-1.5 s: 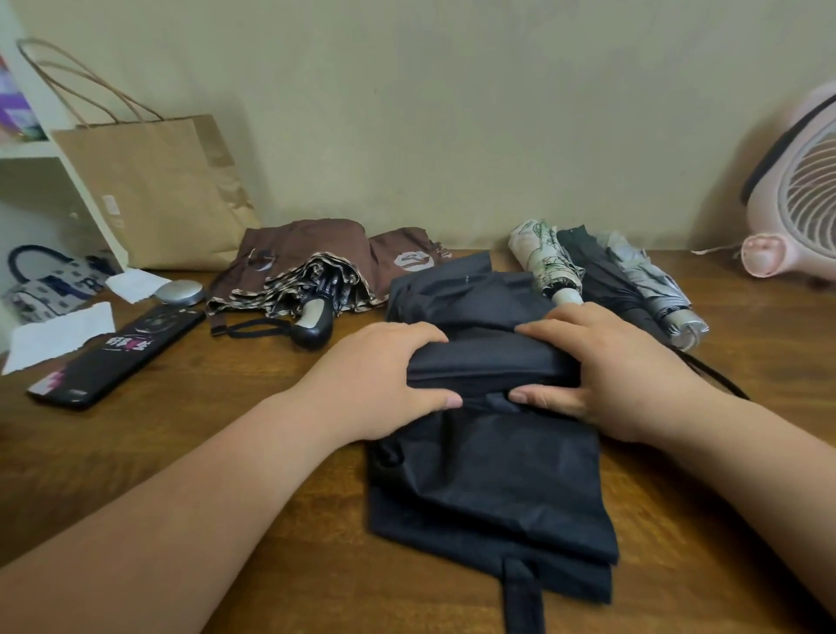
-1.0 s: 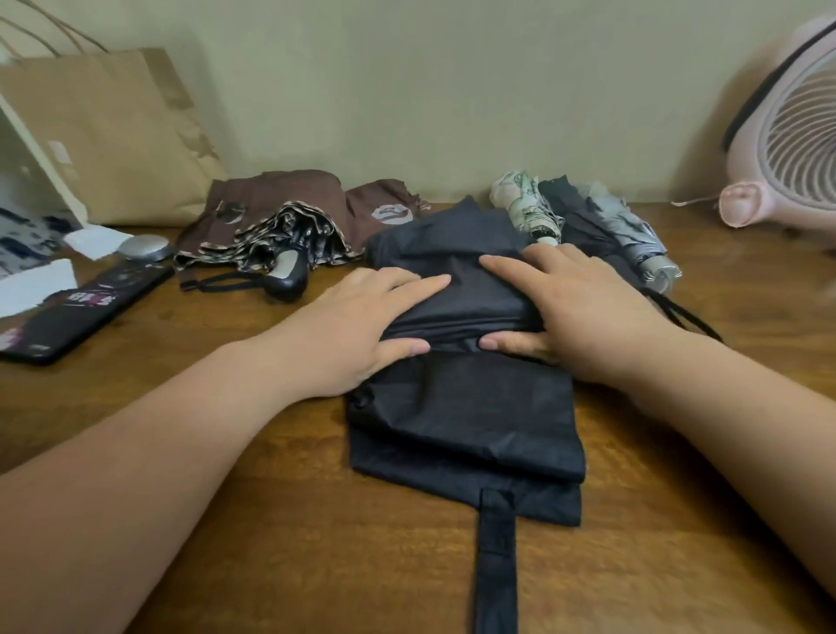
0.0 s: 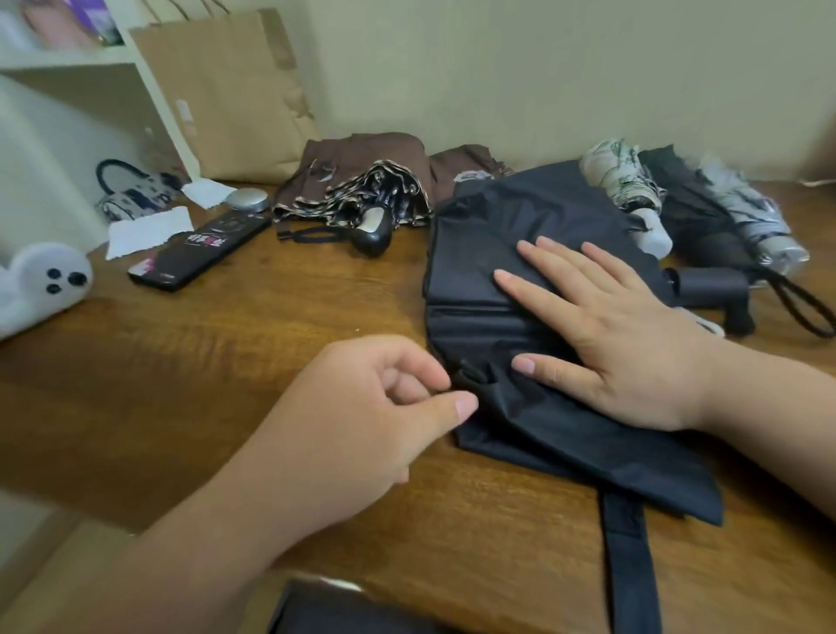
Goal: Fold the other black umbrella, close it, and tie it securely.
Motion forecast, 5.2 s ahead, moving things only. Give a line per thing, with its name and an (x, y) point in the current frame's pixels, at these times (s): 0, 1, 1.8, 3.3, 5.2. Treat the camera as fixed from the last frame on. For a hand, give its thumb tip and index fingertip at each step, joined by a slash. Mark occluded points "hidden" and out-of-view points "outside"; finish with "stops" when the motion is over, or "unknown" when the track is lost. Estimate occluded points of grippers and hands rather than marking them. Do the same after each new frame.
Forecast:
black folding umbrella: (542, 314) (552, 317) (600, 340) (599, 341) (608, 338)
left hand: (473, 396)/(448, 382) (441, 416)/(436, 440) (485, 488)/(481, 472) (476, 477)/(488, 451) (497, 465)/(519, 436)
right hand: (520, 355)/(502, 268) (524, 347)/(503, 265) (772, 532)/(803, 399) unknown

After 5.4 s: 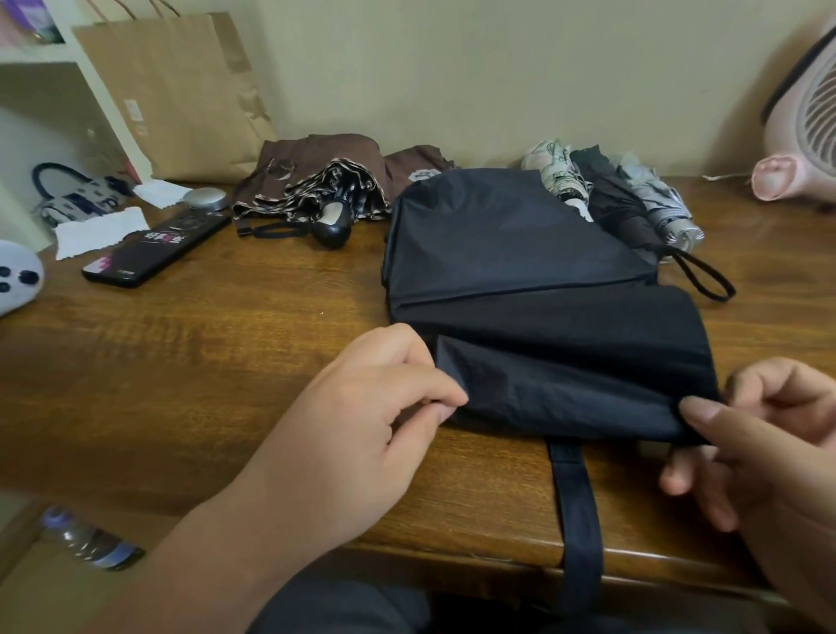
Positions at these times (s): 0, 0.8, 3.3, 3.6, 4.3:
black folding umbrella: (529, 294) (525, 303) (503, 280) (503, 276) (506, 267)
left hand: (450, 394)/(466, 391) (457, 416)/(442, 423) unknown
right hand: (706, 415)/(716, 404) (669, 388)/(662, 323) (608, 296)/(596, 290) (599, 275)/(606, 282) (514, 350)/(476, 284)

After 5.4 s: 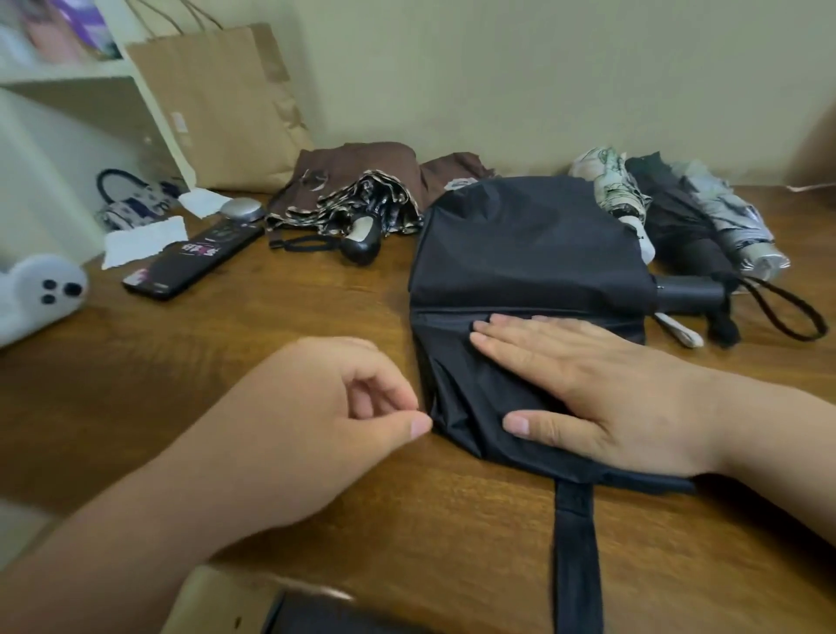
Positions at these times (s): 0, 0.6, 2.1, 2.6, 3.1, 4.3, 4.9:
left hand: (441, 426)/(429, 422) (398, 415)/(384, 423) unknown
right hand: (519, 422)/(465, 330) (513, 440)/(460, 337) unknown

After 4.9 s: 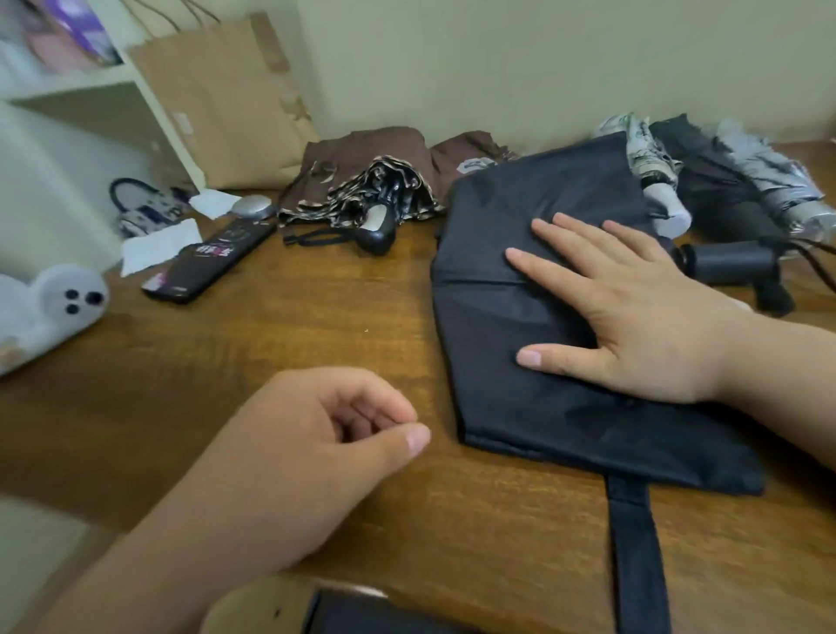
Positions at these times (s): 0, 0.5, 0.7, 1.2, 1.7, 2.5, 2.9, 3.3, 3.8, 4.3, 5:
black folding umbrella: (555, 290) (564, 291) (569, 290) (583, 298) (576, 295) (549, 288) (556, 289) (565, 286) (578, 283) (569, 283) (573, 277)
left hand: (444, 432)/(432, 418) (516, 388)/(482, 335) (602, 406)/(591, 302) outside/(705, 481) (480, 195)/(480, 186) (490, 274)/(455, 145) (509, 251)/(485, 198) (471, 217)/(449, 214) (553, 298)/(482, 248) (534, 262)/(538, 234) (541, 297)/(552, 269)
right hand: (526, 350)/(512, 247) (518, 367)/(505, 242) (534, 335)/(505, 241) (548, 294)/(532, 221) (552, 302)/(537, 221) (560, 306)/(662, 123) (604, 297)/(699, 110) (618, 308)/(603, 224) (633, 301)/(609, 210) (640, 291)/(611, 207) (661, 430)/(649, 242)

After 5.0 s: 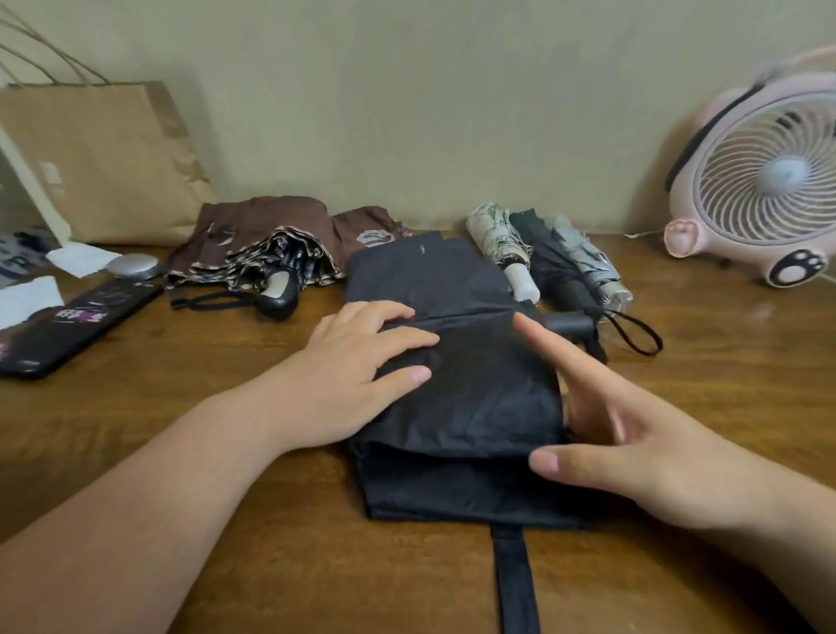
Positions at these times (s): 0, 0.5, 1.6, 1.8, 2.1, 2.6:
black folding umbrella: (455, 346) (447, 354) (445, 363) (438, 357) (440, 359) (448, 354)
left hand: (431, 363)/(440, 336) (464, 435)/(475, 359) (397, 390)/(431, 370) (301, 336)/(310, 349) (384, 447)/(362, 424) (386, 425)/(374, 403)
right hand: (523, 471)/(504, 322) (550, 477)/(534, 451) (425, 341)/(418, 295) (410, 349)/(410, 287) (407, 360)/(409, 292) (415, 357)/(440, 289)

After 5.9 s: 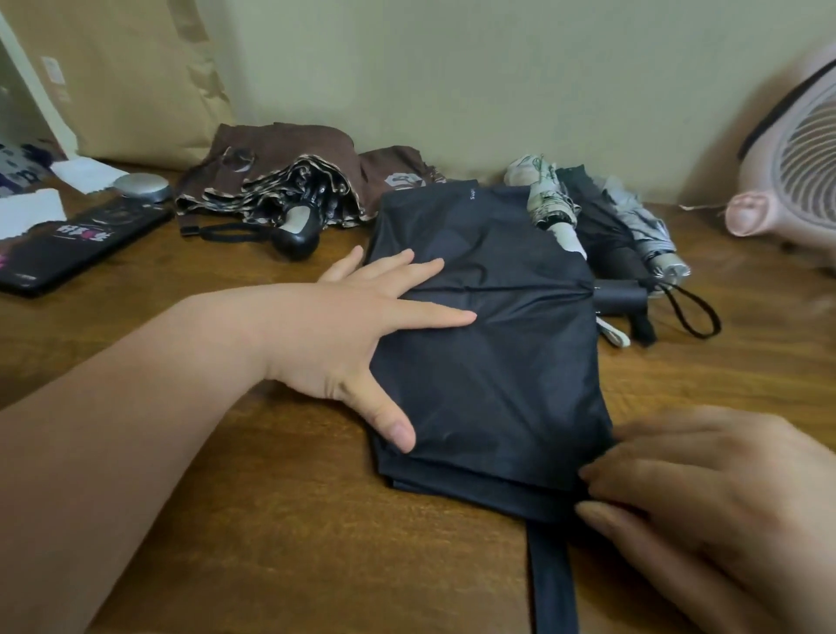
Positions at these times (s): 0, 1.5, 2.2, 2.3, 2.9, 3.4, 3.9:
black folding umbrella: hidden (500, 315) (499, 315) (499, 314) (502, 313) (503, 310) (503, 297)

